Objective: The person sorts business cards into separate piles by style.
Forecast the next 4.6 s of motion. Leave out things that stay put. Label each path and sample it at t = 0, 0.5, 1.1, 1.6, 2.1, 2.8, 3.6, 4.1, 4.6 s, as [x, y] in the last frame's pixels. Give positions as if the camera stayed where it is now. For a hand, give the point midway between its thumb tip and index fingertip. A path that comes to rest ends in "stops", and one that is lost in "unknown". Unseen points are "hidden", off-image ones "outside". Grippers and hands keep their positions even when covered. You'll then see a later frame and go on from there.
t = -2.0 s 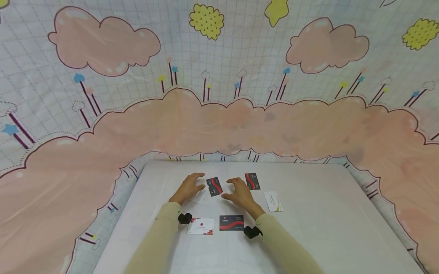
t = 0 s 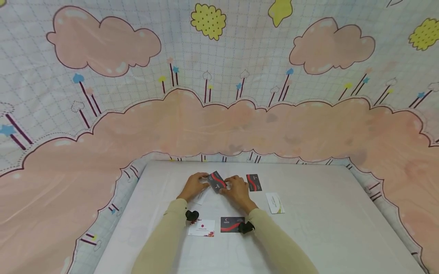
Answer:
dark business card with red wave: [217, 182] [221, 179] [225, 184] [226, 186] [228, 190] [232, 202] [234, 218] [233, 221] [233, 224]
left hand: [205, 179] [209, 179] [212, 184] [213, 187] [216, 187] [219, 199] [220, 217] [219, 223] [219, 224]
right hand: [218, 185] [224, 183] [228, 189] [227, 191] [230, 194] [236, 204] [239, 219] [238, 222] [238, 224]

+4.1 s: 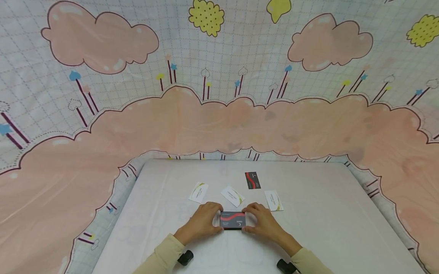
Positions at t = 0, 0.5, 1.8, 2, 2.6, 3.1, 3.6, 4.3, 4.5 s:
left hand: [218, 221] [218, 222] [219, 213] [221, 207] [231, 186] [232, 177] [235, 177] [238, 177] [239, 177]
right hand: [238, 220] [237, 221] [242, 214] [246, 210] [252, 194] [255, 187] [252, 185] stops

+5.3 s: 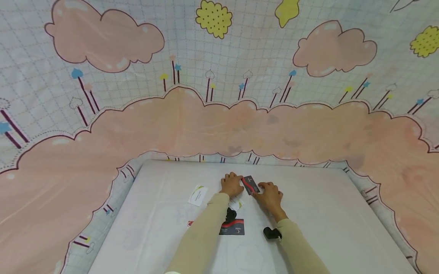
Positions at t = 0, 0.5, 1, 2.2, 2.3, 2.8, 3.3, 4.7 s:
dark business card with red wave: [250, 185] [249, 184] [251, 184] [252, 187] [252, 187] [250, 193] [247, 201] [234, 221]
left hand: [238, 182] [237, 184] [240, 183] [243, 184] [243, 185] [239, 191] [234, 200] [220, 222]
right hand: [251, 189] [250, 190] [251, 189] [254, 191] [254, 191] [253, 197] [250, 204] [238, 222]

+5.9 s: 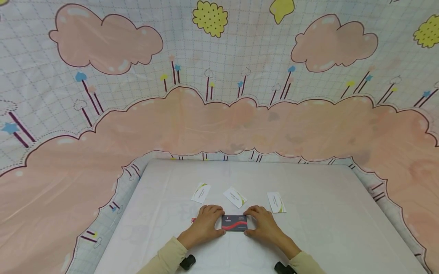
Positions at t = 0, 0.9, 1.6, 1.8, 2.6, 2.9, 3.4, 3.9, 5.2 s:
left hand: [220, 222] [218, 202] [221, 191] [221, 191] [225, 192] [225, 193] [225, 194] [224, 195] [215, 200]
right hand: [240, 223] [241, 207] [236, 200] [236, 201] [235, 202] [236, 202] [237, 202] [238, 200] [233, 200]

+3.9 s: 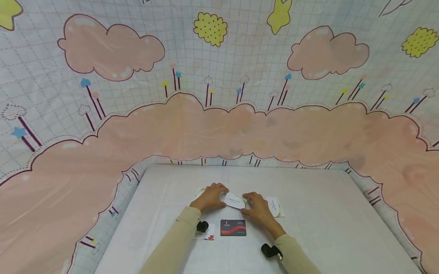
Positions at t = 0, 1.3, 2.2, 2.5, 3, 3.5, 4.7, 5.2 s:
white business card with yellow-green curve: [235, 201] [227, 203] [224, 206] stops
left hand: [223, 199] [215, 204] [212, 203] [205, 199] [193, 197] stops
right hand: [237, 203] [232, 204] [232, 202] [231, 198] [222, 194] [209, 191] [204, 192] [205, 191]

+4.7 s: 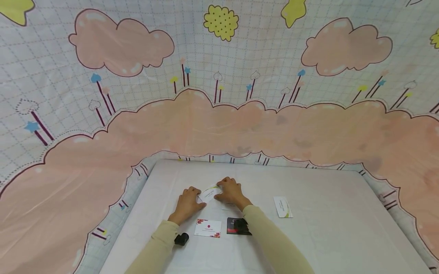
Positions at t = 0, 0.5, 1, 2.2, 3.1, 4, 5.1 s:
white business card with yellow-green curve: [209, 194] [210, 191] [215, 188] [229, 195] [234, 202] [234, 204] [239, 206]
left hand: [199, 198] [199, 196] [201, 193] [215, 196] [220, 201] [220, 202] [239, 188]
right hand: [211, 190] [212, 189] [216, 185] [233, 194] [237, 202] [237, 204] [268, 202]

